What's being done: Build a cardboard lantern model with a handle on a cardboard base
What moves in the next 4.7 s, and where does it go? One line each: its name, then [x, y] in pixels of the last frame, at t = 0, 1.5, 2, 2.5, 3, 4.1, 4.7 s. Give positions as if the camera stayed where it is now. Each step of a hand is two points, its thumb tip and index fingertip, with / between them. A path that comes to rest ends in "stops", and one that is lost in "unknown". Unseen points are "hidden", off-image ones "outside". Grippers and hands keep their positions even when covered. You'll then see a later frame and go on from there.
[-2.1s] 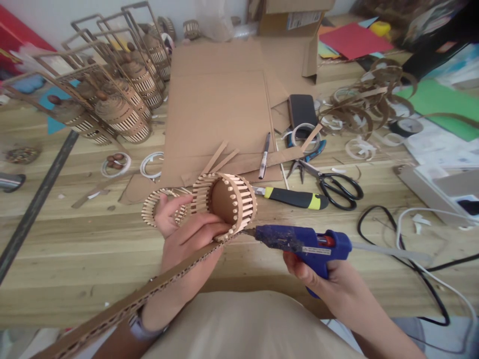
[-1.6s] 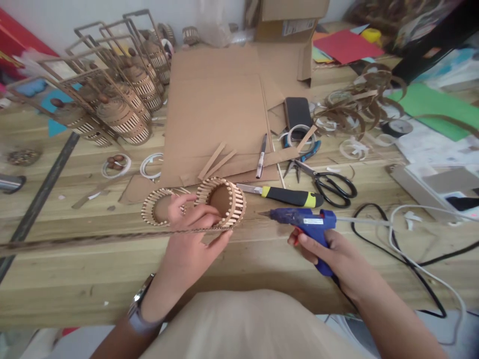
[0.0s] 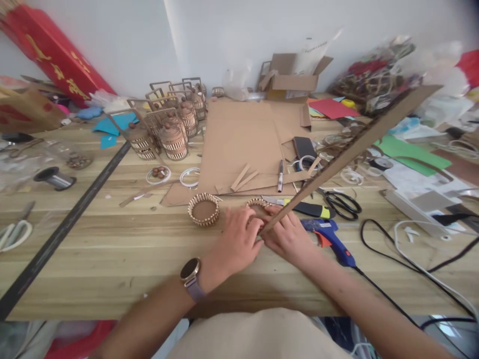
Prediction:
round ribbed lantern base with long cardboard handle strip: [259, 213] [272, 213] [269, 212] [263, 215] [265, 214] [284, 199] [283, 206]
ribbed cardboard ring: [204, 208] [266, 208] [264, 207] [260, 208] [263, 208] [278, 197] [278, 197]
right hand: [267, 233]/[261, 221] [283, 227]/[283, 201] [283, 229]/[282, 203] [274, 230]/[272, 206] [279, 230]/[279, 205] [297, 213]/[277, 218] [291, 214]/[277, 212]

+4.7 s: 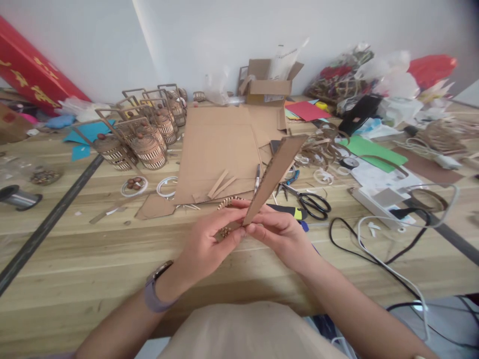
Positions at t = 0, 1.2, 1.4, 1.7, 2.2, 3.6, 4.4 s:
round ribbed lantern base with long cardboard handle strip: [232, 221] [231, 223] [232, 222] [236, 224] [224, 239] stops
left hand: [245, 228]/[255, 212] [244, 223]/[252, 221] [245, 224]/[251, 226] [249, 218]/[251, 226] [213, 209]/[210, 229] [248, 199]/[236, 209] [257, 210]/[247, 213]
right hand: [245, 227]/[235, 225] [242, 219]/[246, 227] [241, 221]/[250, 224] [237, 219]/[240, 215] [244, 225]/[225, 216] [250, 205]/[240, 200] [250, 204]/[255, 203]

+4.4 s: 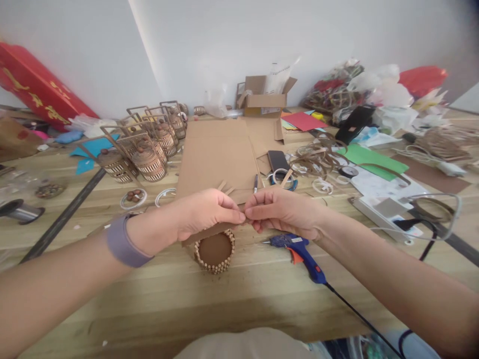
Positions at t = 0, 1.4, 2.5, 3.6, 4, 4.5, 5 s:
short cardboard strip: [228, 191] [228, 191] [239, 178] [238, 236] [238, 237] [237, 237] [240, 244]
left hand: [249, 225]/[240, 227] [256, 223]/[250, 218] [259, 226]/[247, 224] [260, 233]/[247, 226] [258, 233]/[246, 228] [258, 232]/[246, 228] [251, 228]/[248, 228]
right hand: [241, 219]/[247, 218] [238, 217]/[241, 226] [255, 183]/[250, 184] [240, 252]/[238, 254] [242, 252]/[239, 254] [241, 252]/[238, 255] [236, 240]/[237, 232]

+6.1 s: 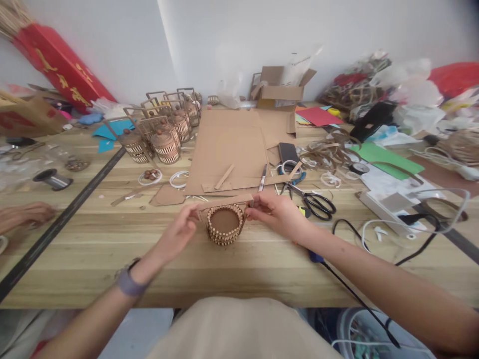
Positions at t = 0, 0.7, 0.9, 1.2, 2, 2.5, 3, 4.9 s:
ribbed cardboard ring: [225, 220] [225, 221] [225, 220] [226, 220] [226, 220] [226, 220] [226, 220] [243, 171]
short cardboard strip: [245, 215] [245, 216] [245, 215] [246, 215] [247, 217] [248, 215] [262, 236] [237, 247]
left hand: [197, 218]/[204, 207] [225, 236]/[222, 211] [226, 238]/[224, 212] [227, 237]/[225, 210] [226, 189]/[220, 197] [252, 197]/[236, 209] [251, 190]/[240, 198] [225, 237]/[227, 233]
right hand: [246, 211]/[248, 211] [245, 212]/[247, 212] [246, 213]/[247, 212] [245, 213]/[247, 214] [245, 214]/[245, 214] [247, 215]/[255, 219] [276, 222]/[275, 219] [248, 179]/[244, 176]

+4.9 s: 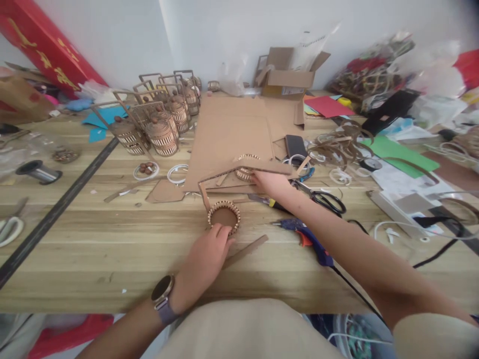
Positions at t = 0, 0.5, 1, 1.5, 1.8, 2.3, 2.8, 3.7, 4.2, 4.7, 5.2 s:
blue hot glue gun: [305, 234] [305, 234] [305, 234] [307, 236] [309, 248] [259, 245] [258, 239] [255, 245] [258, 246] [267, 237] [268, 230]
round ribbed lantern base with long cardboard handle strip: [224, 218] [224, 213] [223, 211] [223, 210] [225, 209] [225, 210] [224, 211] [226, 210] [228, 210] [220, 204] [221, 204]
left hand: [228, 238]/[230, 234] [215, 226]/[221, 221] [223, 227]/[224, 224] [221, 225]/[223, 225] [222, 225]/[225, 219] [222, 225]/[223, 223] [221, 225]/[222, 221] [221, 227]/[224, 222] [224, 224]/[225, 225] [218, 219]/[219, 218] [221, 220]/[223, 213]

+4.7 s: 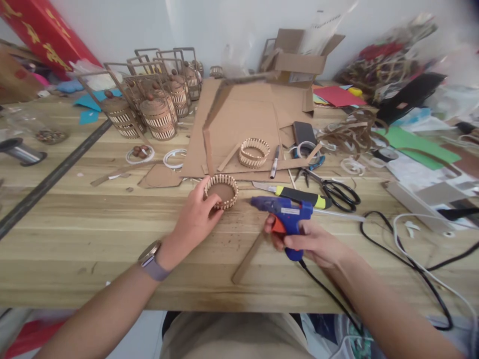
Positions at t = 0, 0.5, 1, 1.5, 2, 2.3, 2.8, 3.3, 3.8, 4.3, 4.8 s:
blue hot glue gun: [287, 215] [288, 208] [285, 201] [281, 216] [268, 213] [266, 212] [264, 208] [260, 205] [259, 203] [261, 203] [279, 207]
left hand: [218, 207]/[220, 206] [222, 208]/[224, 200] [222, 208]/[224, 199] [223, 207]/[224, 206] [222, 209]/[225, 203] [223, 208]/[224, 202] [227, 210]/[225, 203] [228, 208]/[225, 210] [228, 208]/[226, 210] [228, 208]/[226, 211] [231, 210]/[226, 208]
right hand: [280, 240]/[266, 226] [289, 246]/[266, 215] [291, 224]/[268, 216] [267, 223]/[270, 234] [258, 219]/[263, 231] [256, 218]/[260, 228] [256, 215]/[264, 229] [252, 213]/[260, 223] [253, 211]/[261, 222] [253, 211]/[252, 217] [267, 214]/[272, 226]

